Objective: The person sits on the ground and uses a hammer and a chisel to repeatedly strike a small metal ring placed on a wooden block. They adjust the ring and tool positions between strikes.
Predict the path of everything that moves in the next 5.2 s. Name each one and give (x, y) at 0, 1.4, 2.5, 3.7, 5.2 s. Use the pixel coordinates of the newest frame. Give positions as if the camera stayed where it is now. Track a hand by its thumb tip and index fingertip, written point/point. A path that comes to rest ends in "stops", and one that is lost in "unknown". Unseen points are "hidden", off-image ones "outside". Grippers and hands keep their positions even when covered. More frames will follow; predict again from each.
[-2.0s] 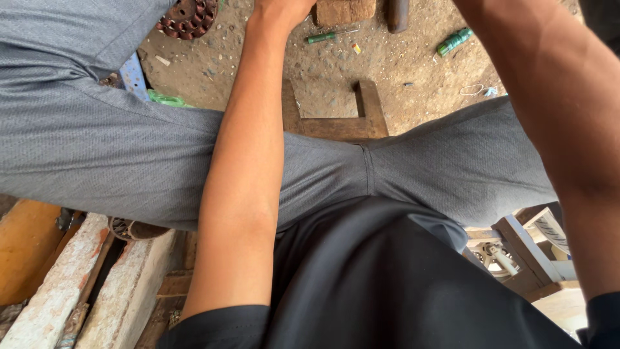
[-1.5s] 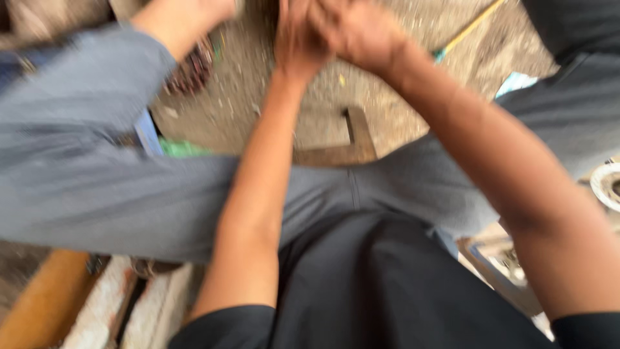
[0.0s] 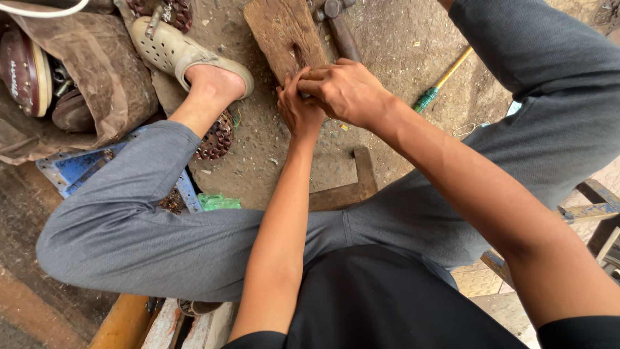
ball-peen hammer with wooden handle: (341, 34) (362, 105) (370, 112) (360, 106) (578, 151)
blue-handled chisel: (306, 95) (313, 89) (323, 87) (321, 84) (294, 77)
left hand: (320, 79)/(309, 66) (321, 79)/(315, 69) (318, 88)/(311, 64) (323, 88)/(315, 70) (304, 67)/(300, 58)
right hand: (313, 97)/(302, 89) (394, 150)/(404, 151) (406, 153)/(417, 144) (390, 143)/(412, 146) (564, 201)/(522, 206)

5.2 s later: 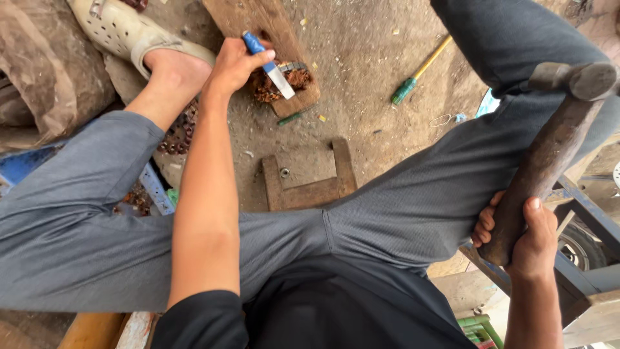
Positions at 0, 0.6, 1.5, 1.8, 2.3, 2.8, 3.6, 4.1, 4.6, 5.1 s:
ball-peen hammer with wooden handle: (550, 150) (543, 151) (538, 165) (537, 150) (312, 87) (321, 99) (417, 105) (399, 58) (344, 58) (344, 58)
blue-handled chisel: (267, 64) (255, 80) (267, 74) (273, 75) (282, 67) (278, 71) (248, 68) (204, 68) (322, 123) (319, 130)
left hand: (278, 54)/(274, 43) (269, 78)/(262, 73) (277, 67)/(270, 63) (280, 63)/(273, 56) (286, 64)/(271, 49) (287, 63)/(273, 49) (250, 56)/(259, 56) (223, 61)/(223, 60) (313, 130)/(306, 126) (293, 123)/(281, 110)
right hand: (536, 200)/(496, 202) (542, 192)/(501, 203) (544, 190)/(503, 203) (523, 192)/(496, 198) (345, 153)/(365, 146) (357, 150)/(371, 157) (421, 150)/(413, 151) (394, 77)/(408, 75) (324, 139)/(325, 121) (320, 137)/(335, 135)

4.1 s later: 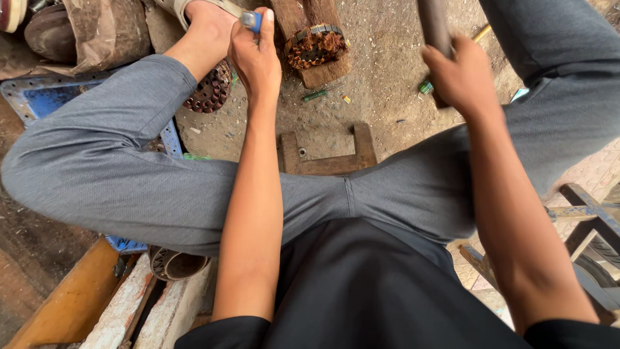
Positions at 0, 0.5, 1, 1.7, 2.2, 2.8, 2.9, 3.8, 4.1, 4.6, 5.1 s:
ball-peen hammer with wooden handle: (436, 34) (381, 28) (381, 28) (381, 28) (381, 28) (381, 28) (381, 28) (391, 18) (384, 1) (355, 74) (400, 17)
blue-handled chisel: (246, 17) (350, 95) (347, 102) (329, 67) (334, 61) (339, 54) (330, 51) (311, 73) (314, 63) (306, 48) (296, 32)
metal stator ring with copper windings: (315, 47) (315, 47) (315, 47) (319, 45) (325, 31) (340, 68) (336, 63) (329, 39) (330, 39) (332, 37) (318, 41)
left hand: (266, 11)/(265, 13) (340, 103)/(333, 98) (321, 91)/(311, 78) (296, 67)/(295, 36) (326, 51)/(302, 19) (337, 79)/(330, 37) (337, 78)/(327, 44) (321, 62)/(317, 37) (323, 53)/(319, 28) (333, 55)/(324, 30) (317, 25)/(299, 0)
right hand: (430, 51)/(442, 53) (351, 108)/(354, 92) (347, 108)/(361, 108) (325, 70)/(338, 72) (313, 49)/(319, 52) (333, 24)/(332, 50) (326, 25)/(330, 49) (377, 48)/(398, 50) (402, 34)/(401, 56) (381, 108)/(395, 114) (403, 48)/(420, 65)

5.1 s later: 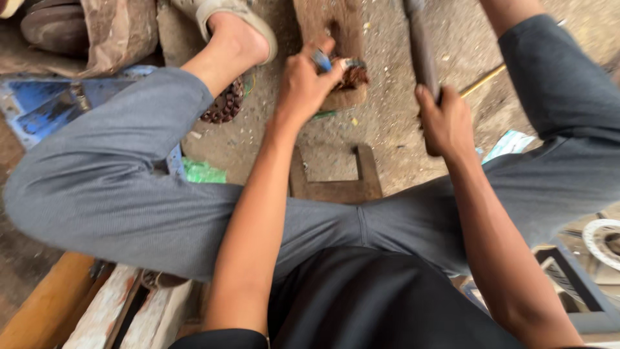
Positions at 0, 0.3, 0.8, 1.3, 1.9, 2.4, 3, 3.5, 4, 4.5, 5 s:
ball-peen hammer with wooden handle: (423, 63) (410, 72) stops
blue-handled chisel: (323, 62) (284, 56) (363, 138) (440, 163) (432, 155) (398, 129) (411, 125) (400, 123) (345, 95) (344, 101) (343, 68)
metal stator ring with copper windings: (350, 75) (350, 75) (350, 75) (339, 77) (336, 81) (337, 77) (341, 76) (344, 82) (344, 81) (346, 79) (340, 79)
left hand: (345, 60)/(329, 32) (304, 54)/(295, 67) (349, 157)/(339, 150) (314, 79)/(306, 55) (306, 70)/(307, 56) (323, 66)/(318, 34) (325, 71)/(324, 53) (328, 84)/(326, 62) (328, 84)/(333, 59) (327, 80)/(336, 57) (332, 73)/(338, 48)
right hand: (421, 91)/(432, 106) (403, 103)/(408, 90) (369, 146)/(373, 130) (449, 169)/(459, 163) (436, 162)/(451, 159) (399, 138)/(401, 122) (415, 132)/(416, 118) (398, 130)/(399, 116) (365, 128)/(350, 108) (360, 138)/(346, 115) (358, 59)/(353, 64)

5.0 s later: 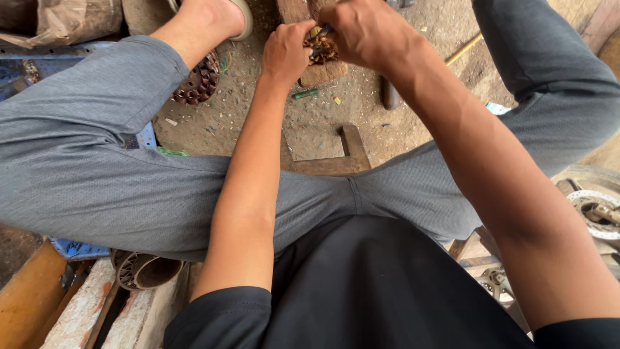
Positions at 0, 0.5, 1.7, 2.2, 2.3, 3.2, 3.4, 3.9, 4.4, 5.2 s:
ball-peen hammer with wooden handle: (390, 92) (390, 92) (398, 46) (414, 40) (391, 46) (452, 39) (392, 65) (501, 2) (391, 64) (439, 69)
blue-handled chisel: (323, 31) (322, 23) (318, 52) (330, 37) (332, 36) (338, 36) (336, 25) (333, 41) (325, 39) (312, 36)
left hand: (311, 43)/(316, 16) (334, 35)/(326, 23) (321, 52)/(336, 36) (334, 41)/(338, 39) (339, 41)/(329, 51) (335, 45)/(329, 39) (339, 53)/(329, 45) (332, 51)/(334, 28) (330, 57)/(330, 40) (318, 57)/(323, 44)
right hand: (338, 20)/(333, 26) (334, 17)/(323, 12) (393, 38)/(395, 60) (421, 64)/(429, 70) (416, 69)/(435, 78) (445, 64)/(441, 79) (411, 83)/(424, 87) (453, 46)/(451, 66) (415, 73)/(431, 85) (439, 76)/(434, 97)

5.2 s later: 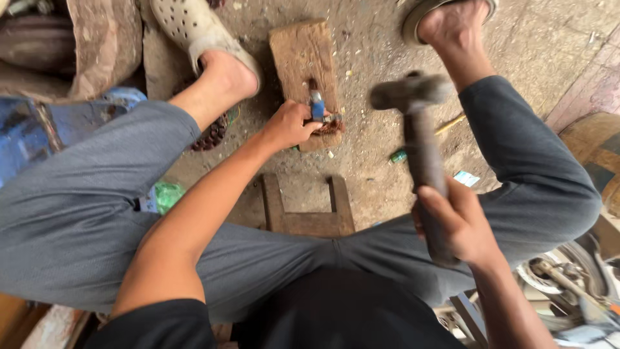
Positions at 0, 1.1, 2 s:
ball-peen hammer with wooden handle: (424, 160) (426, 210) (414, 158)
blue-handled chisel: (317, 107) (309, 95) (325, 118)
left hand: (320, 125)/(326, 115) (321, 103)/(318, 93) (330, 115)/(332, 100)
right hand: (424, 188)/(418, 198) (424, 227)/(412, 232) (412, 208)/(411, 209)

